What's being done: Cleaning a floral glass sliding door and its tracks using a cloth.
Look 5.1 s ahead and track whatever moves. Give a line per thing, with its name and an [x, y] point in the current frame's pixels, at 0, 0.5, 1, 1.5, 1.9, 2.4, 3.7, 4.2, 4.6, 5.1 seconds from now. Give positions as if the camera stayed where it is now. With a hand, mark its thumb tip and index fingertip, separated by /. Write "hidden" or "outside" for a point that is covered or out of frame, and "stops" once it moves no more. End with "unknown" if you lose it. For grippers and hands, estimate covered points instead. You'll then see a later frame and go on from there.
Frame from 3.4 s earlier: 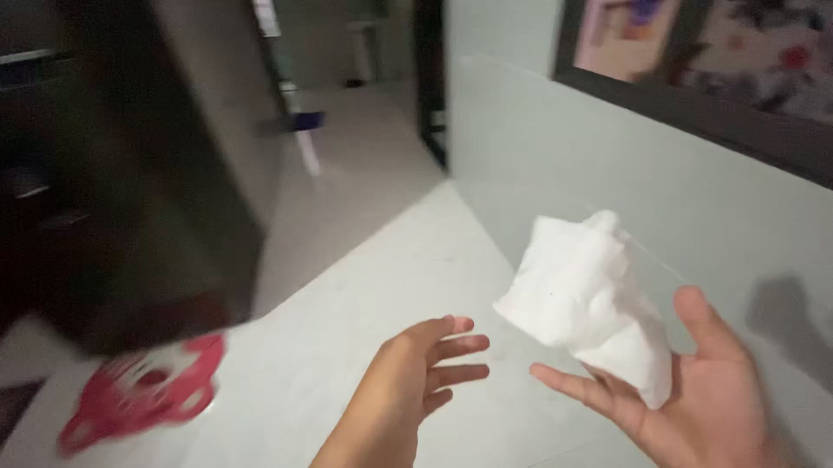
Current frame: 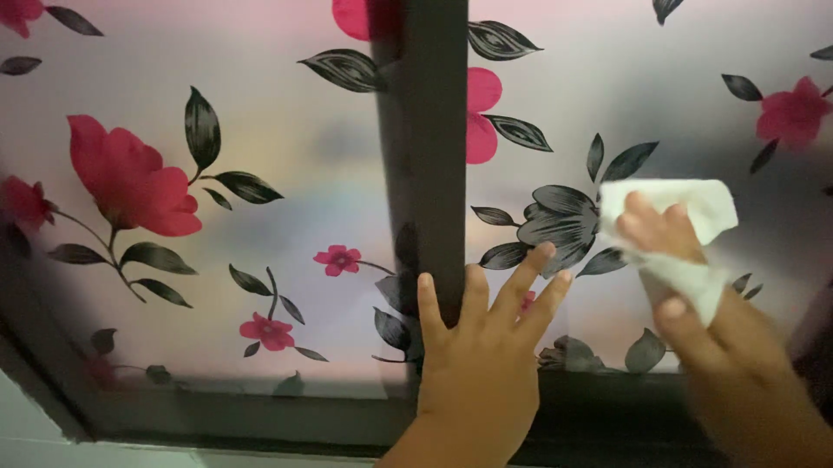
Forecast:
white cleaning cloth: [673, 231] [673, 237] [573, 2] outside outside outside [666, 108] [625, 111] [605, 127] [619, 58]
left hand: [529, 351]/[556, 276] [537, 363]/[548, 258] [530, 327]/[522, 263] [530, 333]/[517, 261] [603, 335]/[606, 240] [607, 237]/[566, 146] [670, 235]/[714, 153] [579, 164]/[597, 77] [553, 195]/[619, 76] [595, 117]/outside
right hand: [761, 344]/[690, 237] [626, 318]/[618, 247] [480, 139]/[482, 28] [560, 16]/outside [650, 32]/outside [716, 64]/outside [702, 151]/[762, 45] [691, 205]/[705, 109] [661, 184]/[697, 80] [651, 134]/[736, 11]

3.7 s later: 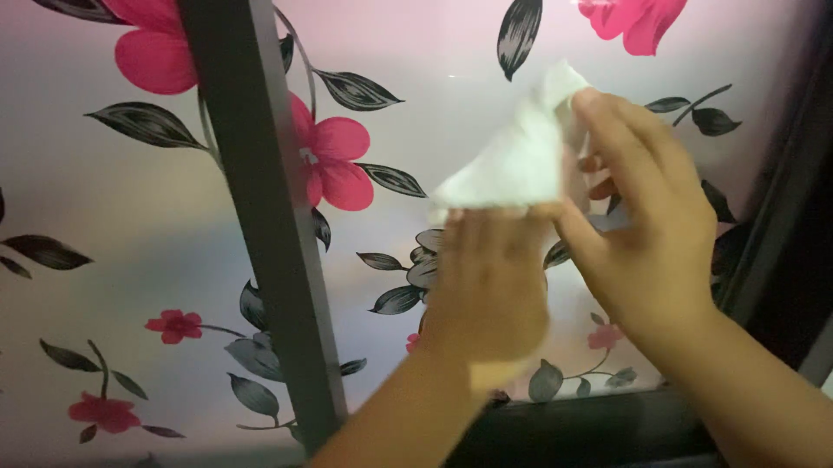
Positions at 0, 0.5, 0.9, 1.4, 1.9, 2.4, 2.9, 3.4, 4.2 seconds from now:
white cleaning cloth: [518, 156] [488, 157] [473, 171] [478, 110] [513, 130] [550, 157] [600, 165] [659, 86] [687, 103]
left hand: [538, 269]/[557, 197] [451, 206]/[455, 128] [437, 233]/[477, 127] [464, 162]/[460, 42] [488, 185]/[480, 83] [518, 205]/[524, 107] [581, 222]/[584, 121] [625, 143]/[646, 34] [647, 162]/[677, 55]
right hand: [551, 194]/[579, 106] [556, 239]/[554, 156] [527, 222]/[540, 132] [515, 177]/[566, 74] [545, 182]/[586, 91] [572, 204]/[623, 117] [632, 211]/[655, 127] [666, 170]/[709, 53] [718, 191]/[752, 59]

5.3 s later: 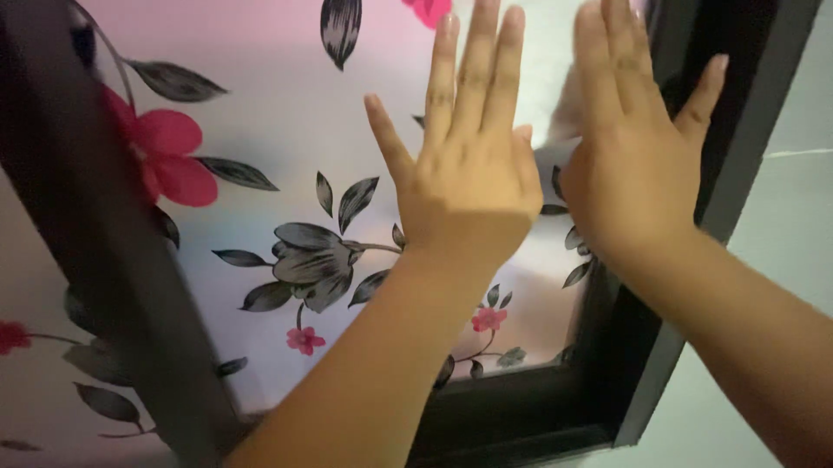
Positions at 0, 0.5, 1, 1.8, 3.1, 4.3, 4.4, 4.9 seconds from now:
white cleaning cloth: [547, 65] [528, 340] [456, 139] [383, 107] [349, 148] [350, 348] [349, 352] [259, 173]
left hand: [513, 135]/[512, 18] [495, 395]/[499, 326] [435, 189]/[415, 107] [365, 189]/[346, 114] [348, 211]/[291, 126] [338, 378]/[325, 322] [343, 386]/[326, 330] [289, 231]/[198, 153]
right hand: [612, 144]/[593, 13] [543, 398]/[561, 329] [494, 191]/[502, 112] [413, 185]/[433, 115] [377, 216]/[391, 115] [382, 391]/[367, 336] [374, 402]/[365, 343] [317, 220]/[276, 118]

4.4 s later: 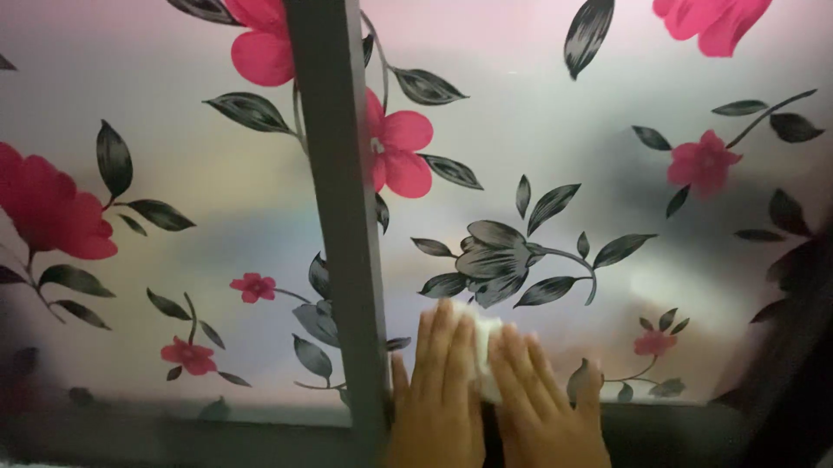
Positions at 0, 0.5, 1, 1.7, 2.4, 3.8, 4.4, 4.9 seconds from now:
white cleaning cloth: [482, 344] [451, 167] [499, 58] [627, 73] [711, 181] [614, 324] [543, 225] [475, 213]
left hand: [473, 376]/[461, 320] [466, 222]/[411, 145] [488, 133]/[448, 23] [606, 142]/[577, 29] [694, 250]/[686, 142] [591, 382]/[573, 298] [537, 293]/[492, 218] [478, 282]/[426, 204]
right hand: [501, 398]/[502, 339] [488, 215]/[480, 117] [524, 133]/[551, 19] [646, 145]/[674, 36] [705, 252]/[770, 157] [599, 387]/[646, 313] [556, 292]/[588, 205] [487, 288]/[523, 195]

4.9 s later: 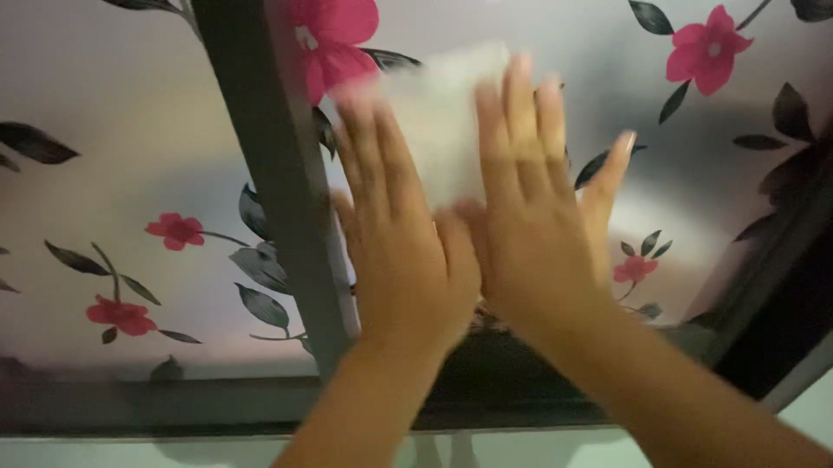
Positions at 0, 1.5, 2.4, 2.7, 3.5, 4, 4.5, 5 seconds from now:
white cleaning cloth: [440, 130] [440, 409] [530, 402] [432, 410] [658, 415] [436, 408] [602, 416] [587, 408]
left hand: [447, 210]/[382, 120] [418, 418]/[423, 401] [489, 403]/[499, 388] [397, 440]/[405, 406] [617, 409]/[617, 405] [412, 431]/[415, 392] [567, 411]/[569, 400] [558, 414]/[556, 398]
right hand: [458, 217]/[495, 106] [464, 402]/[459, 397] [562, 405]/[553, 389] [460, 417]/[437, 397] [678, 411]/[659, 391] [451, 405]/[433, 387] [634, 408]/[604, 390] [613, 407]/[589, 384]

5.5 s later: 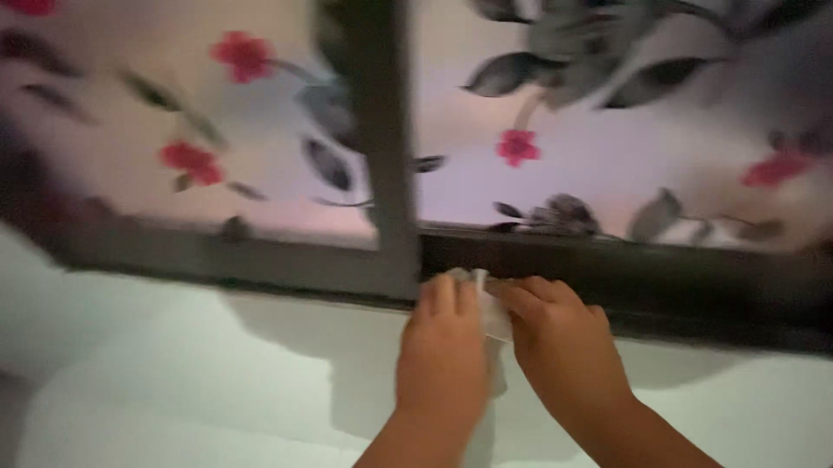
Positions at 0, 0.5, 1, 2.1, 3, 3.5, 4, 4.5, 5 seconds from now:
white cleaning cloth: [489, 306] [736, 349] [530, 312] [583, 320] [734, 344] [515, 315] [568, 323] [710, 342] [502, 318]
left hand: [477, 361]/[467, 283] [680, 360]/[687, 312] [493, 339]/[495, 316] [542, 316]/[551, 312] [684, 336]/[702, 337] [476, 317]/[494, 303] [514, 325]/[524, 305] [642, 349]/[656, 337] [457, 329]/[474, 306]
right hand: [514, 314]/[490, 283] [763, 347]/[740, 314] [570, 321]/[546, 294] [635, 326]/[621, 305] [761, 349]/[752, 322] [559, 319]/[545, 298] [615, 331]/[594, 310] [757, 339]/[749, 327] [540, 319]/[527, 298]

